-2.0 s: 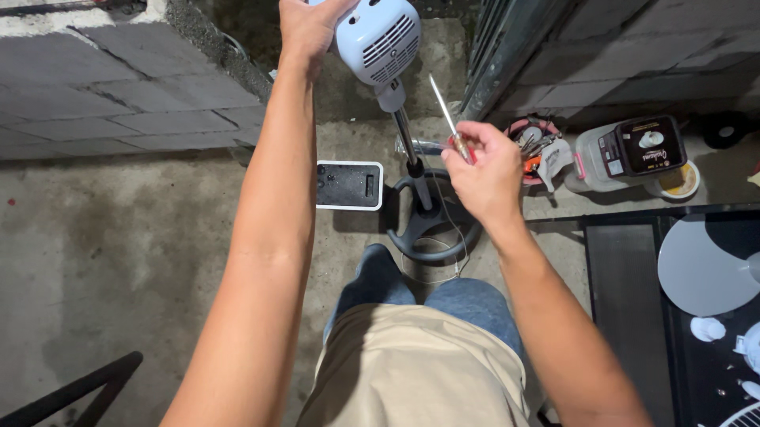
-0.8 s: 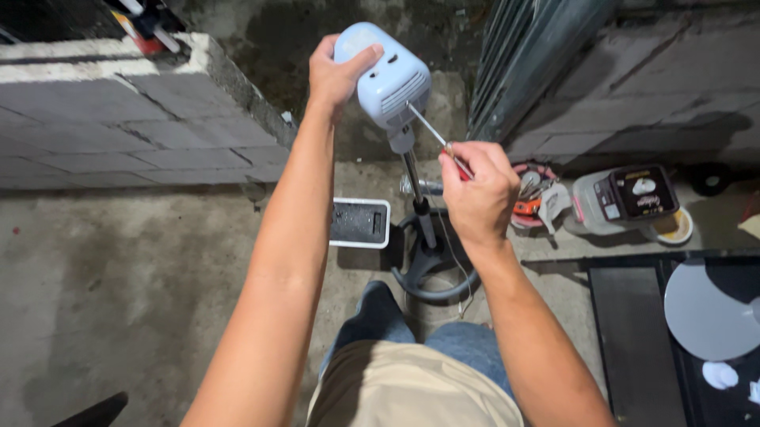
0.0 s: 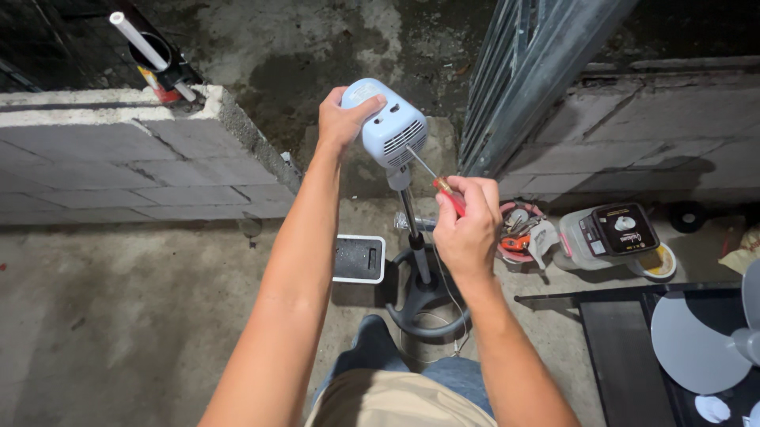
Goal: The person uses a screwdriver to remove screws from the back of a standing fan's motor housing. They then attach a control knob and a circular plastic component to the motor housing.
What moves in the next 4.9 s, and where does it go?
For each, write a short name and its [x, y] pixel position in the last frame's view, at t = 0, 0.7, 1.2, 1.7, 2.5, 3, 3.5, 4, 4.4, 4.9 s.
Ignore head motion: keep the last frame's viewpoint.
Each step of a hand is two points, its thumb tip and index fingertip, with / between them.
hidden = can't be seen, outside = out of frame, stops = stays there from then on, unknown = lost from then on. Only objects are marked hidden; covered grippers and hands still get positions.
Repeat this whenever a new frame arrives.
red-handled screwdriver: [438, 183] [447, 184] [451, 182] [449, 184] [449, 186] [451, 184] [450, 185] [454, 184] stops
right hand: [444, 193]/[456, 181] [469, 190]/[483, 182] [474, 189]/[487, 176] [469, 194]/[483, 178] [474, 195]/[487, 178] [474, 197]/[488, 183] [475, 194]/[489, 178] [474, 197]/[485, 182] stops

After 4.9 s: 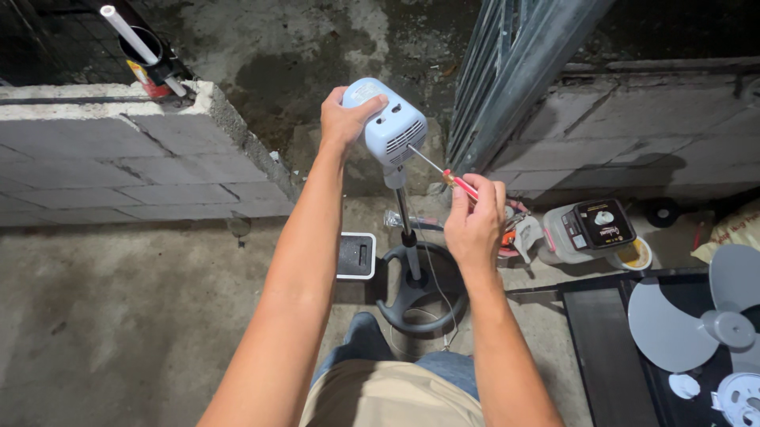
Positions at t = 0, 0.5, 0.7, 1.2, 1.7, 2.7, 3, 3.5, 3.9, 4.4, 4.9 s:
red-handled screwdriver: [446, 174] [447, 178] [449, 183] [454, 190] [464, 203] [494, 279] [504, 240] [508, 253] [506, 267] [529, 280] [574, 295]
standing fan with pale blue motor housing: [386, 122] [391, 122] [392, 123] [399, 128] [409, 140] [421, 195] [441, 229] [457, 258] [460, 273] [473, 280] [496, 288]
left hand: [384, 99]/[363, 91] [391, 100]/[370, 91] [393, 103]/[371, 93] [401, 108]/[379, 98] [412, 122]/[389, 111] [433, 186]/[399, 162] [453, 225]/[415, 192] [476, 260]/[433, 224] [480, 271]/[435, 238] [482, 275]/[447, 234] [493, 280]/[471, 255]
right hand: [460, 183]/[471, 175] [449, 193]/[457, 183] [451, 188]/[452, 184] [451, 197]/[449, 182] [461, 212]/[459, 196] [494, 285]/[488, 262] [498, 254]/[497, 248] [487, 259]/[483, 252] [488, 271]/[483, 264] [511, 279]/[504, 275] [555, 290]/[538, 295]

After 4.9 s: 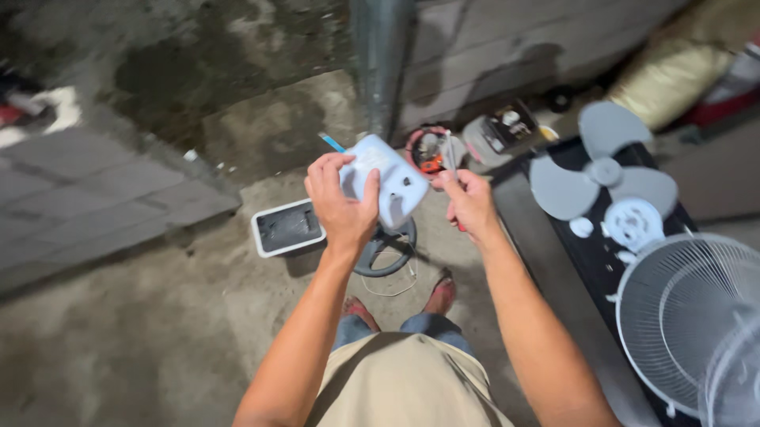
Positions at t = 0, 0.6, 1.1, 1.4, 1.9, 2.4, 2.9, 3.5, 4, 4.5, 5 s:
red-handled screwdriver: [452, 168] [577, 220] [589, 232] stops
standing fan with pale blue motor housing: [384, 180] [355, 177] stops
round gray control knob: hidden hidden hidden hidden hidden hidden hidden hidden hidden [594, 207] [561, 168]
small white plastic knob: [604, 229] [604, 229] hidden hidden hidden [590, 225] [595, 212] hidden hidden hidden hidden
left hand: [379, 174]/[352, 157] [537, 204]/[525, 199] [565, 255]/[557, 247] [569, 265]/[560, 259] [559, 258]/[551, 254] [555, 246]/[546, 243] [556, 240]/[546, 238] [555, 239]/[545, 238] [554, 236]/[544, 236] [549, 230]/[539, 230] [542, 200]/[527, 190]
right hand: [444, 174]/[436, 185] [565, 228]/[564, 225] [576, 242]/[589, 234] [573, 237]/[588, 232] [590, 239]/[591, 215] [587, 236]/[589, 218] [602, 210]/[608, 200] [564, 212]/[574, 203] [564, 212]/[572, 202] [582, 203]/[591, 200] [563, 161]/[556, 160]

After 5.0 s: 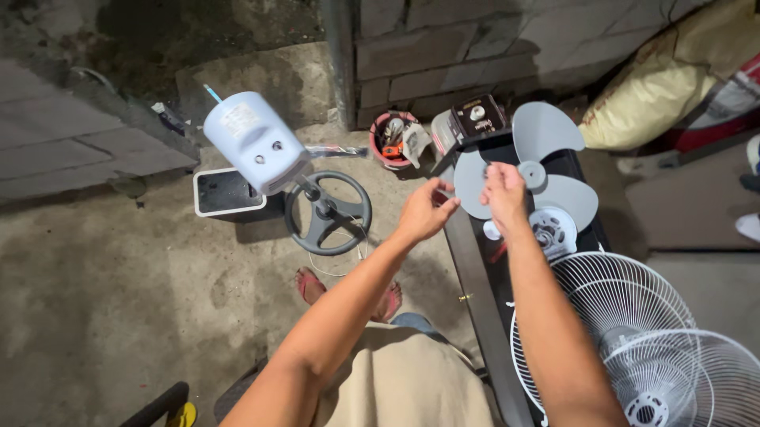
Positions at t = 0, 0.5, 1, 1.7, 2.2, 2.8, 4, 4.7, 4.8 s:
standing fan with pale blue motor housing: [256, 142] [256, 142] [256, 142] [262, 146] [273, 144] [279, 149] stops
round gray control knob: [489, 173] [384, 135] [304, 141] [301, 143] [289, 145] [274, 150] [274, 155] [293, 157] [292, 156]
left hand: [458, 201]/[448, 190] [385, 156]/[371, 129] [297, 155]/[281, 128] [241, 137]/[207, 116] [263, 136]/[228, 110] [272, 142]/[246, 117] [270, 142]/[241, 115] [279, 155]/[253, 115] [276, 155]/[252, 114]
right hand: [491, 166]/[486, 165] [398, 128]/[387, 133] [324, 133]/[309, 133] [302, 142]/[299, 137] [293, 147]/[289, 136] [281, 158]/[273, 146] [285, 153]/[275, 137] [291, 160]/[299, 148] [292, 160]/[299, 147]

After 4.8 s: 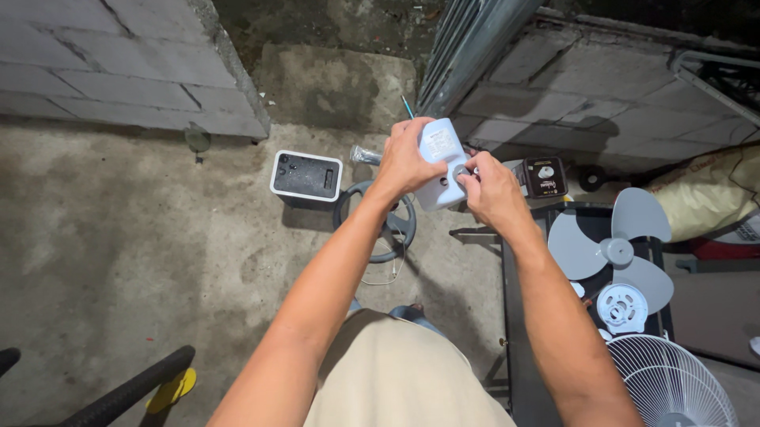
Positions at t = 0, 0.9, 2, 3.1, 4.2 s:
left hand: [443, 167]/[433, 123] [439, 170]/[430, 124] [443, 174]/[432, 128] [442, 175]/[431, 129] [438, 168]/[412, 117]
right hand: [462, 177]/[472, 167] [461, 182]/[468, 170] [460, 186]/[477, 173] [459, 180]/[472, 177] [456, 189]/[454, 170]

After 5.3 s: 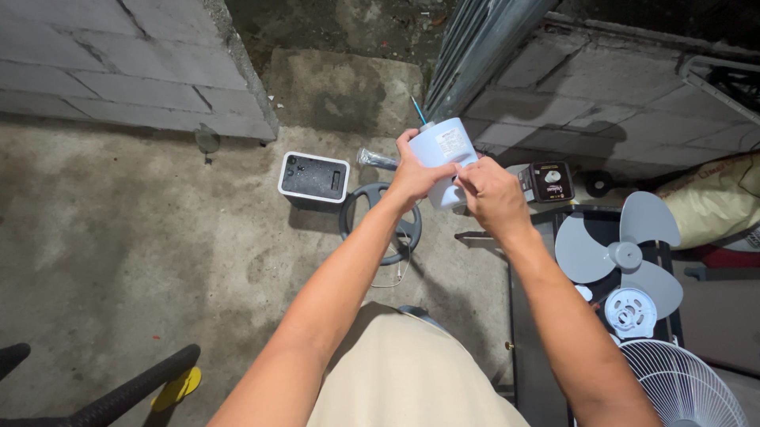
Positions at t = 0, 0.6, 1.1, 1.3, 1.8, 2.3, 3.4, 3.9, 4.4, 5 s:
standing fan with pale blue motor housing: [446, 160] [448, 159] [447, 163] [448, 163] [444, 162] [444, 160] [445, 162] [443, 162] [444, 160] [474, 173]
small white plastic knob: [457, 179] [458, 181] [459, 182] [459, 185] [459, 180] [458, 180] [458, 180] [459, 181] [461, 181] [479, 192]
left hand: [457, 168]/[414, 130] [458, 162]/[421, 134] [459, 167]/[420, 136] [457, 168]/[420, 138] [454, 168]/[420, 133] [455, 167]/[420, 133] [454, 169]/[421, 136] [451, 169]/[418, 134] [455, 170]/[419, 133] [473, 155]/[457, 114]
right hand: [456, 181]/[458, 172] [463, 192]/[456, 176] [459, 191]/[462, 178] [458, 191]/[460, 177] [456, 182]/[458, 167] [464, 182]/[463, 174] [459, 186]/[463, 174] [461, 178]/[462, 169] [467, 182]/[467, 170] [488, 204]/[509, 183]

